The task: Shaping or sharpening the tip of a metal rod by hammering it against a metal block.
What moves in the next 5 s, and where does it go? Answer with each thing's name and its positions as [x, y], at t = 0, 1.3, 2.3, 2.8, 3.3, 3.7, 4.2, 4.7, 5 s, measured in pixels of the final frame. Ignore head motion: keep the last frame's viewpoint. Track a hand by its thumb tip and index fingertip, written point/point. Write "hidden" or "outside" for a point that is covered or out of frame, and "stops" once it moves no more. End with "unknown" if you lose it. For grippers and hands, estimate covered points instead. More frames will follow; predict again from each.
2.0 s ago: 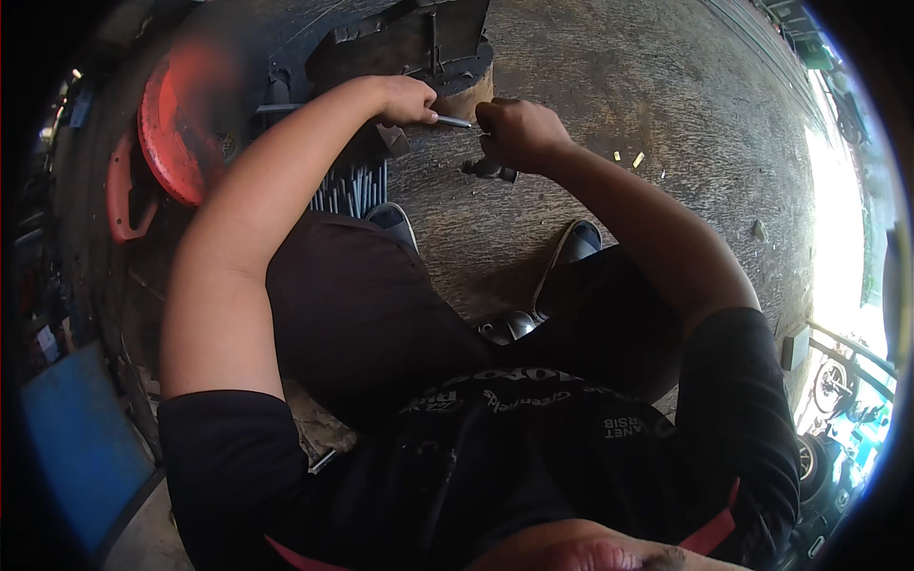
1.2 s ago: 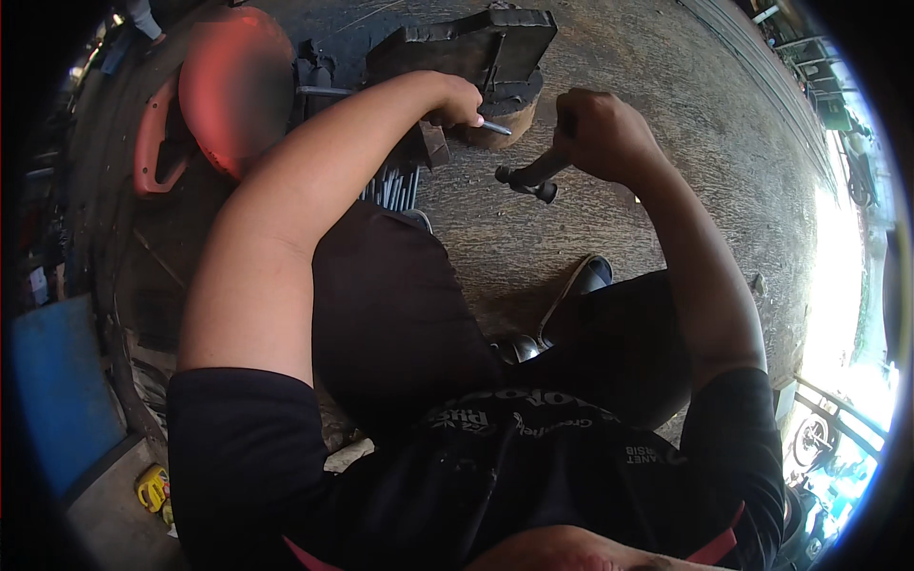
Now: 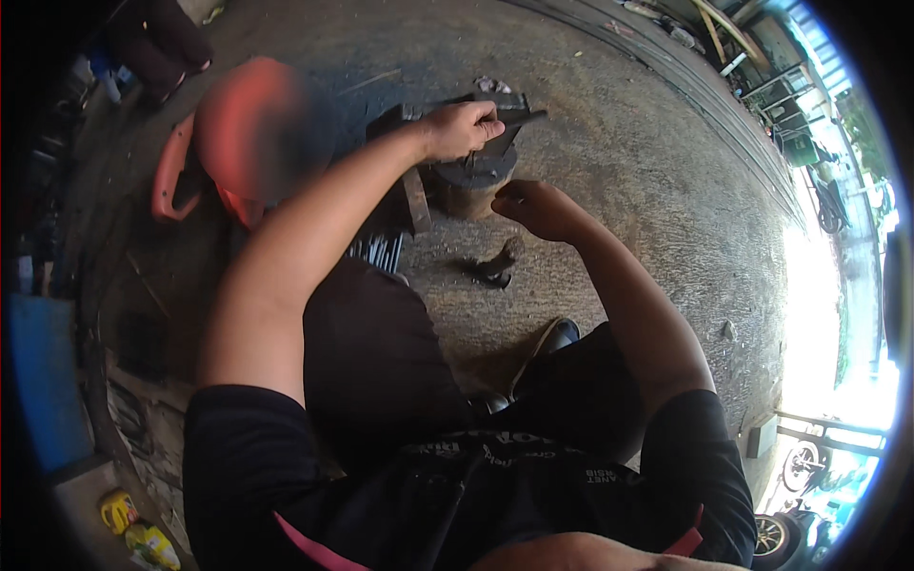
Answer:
gray metal rod: [503, 124] [554, 162] [552, 167] [574, 145] [580, 156] [578, 155] [576, 163] [606, 144] [621, 127]
left hand: [501, 136]/[485, 141] outside/[595, 17] outside outside/[593, 33] [565, 18]/[601, 44] [559, 22]/[599, 47] [561, 30]/[604, 62] [577, 111]/[582, 93] [603, 131]/[612, 114]
right hand: [498, 210]/[504, 198] [551, 231]/[535, 218] [556, 234]/[531, 230] [567, 208]/[559, 198] [572, 218]/[548, 211] [572, 215]/[561, 214] [573, 215]/[542, 226] [633, 127]/[608, 126] [645, 130]/[625, 121]

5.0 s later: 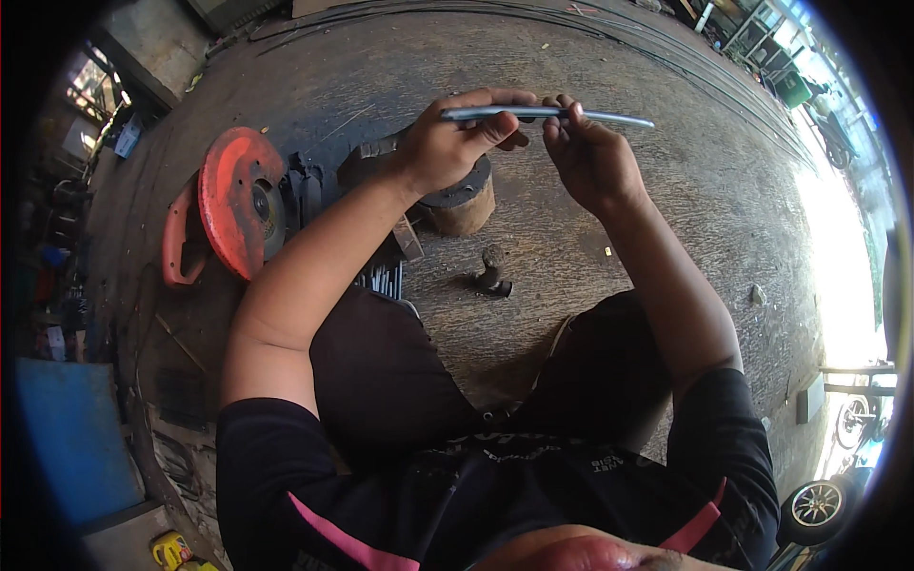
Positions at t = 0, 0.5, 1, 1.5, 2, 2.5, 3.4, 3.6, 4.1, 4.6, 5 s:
gray metal rod: [546, 111] [485, 116] [456, 113] [449, 134] [451, 134] [457, 132] [493, 128] [479, 133] [477, 142] [475, 149] [474, 150]
left hand: [514, 124]/[530, 102] [465, 84]/[475, 96] [406, 34]/[410, 66] [290, 47]/outside [276, 35]/outside [275, 31]/outside outside outside outside outside outside
right hand: [578, 105]/[556, 103] [515, 164]/[527, 165] [483, 158]/[483, 144] [493, 171]/[470, 175] [485, 164]/[482, 178] [486, 162]/[478, 181] [493, 167]/[476, 171] [484, 175]/[477, 176] [474, 197]/[475, 190] [468, 214]/[469, 195] [467, 213]/[468, 199]

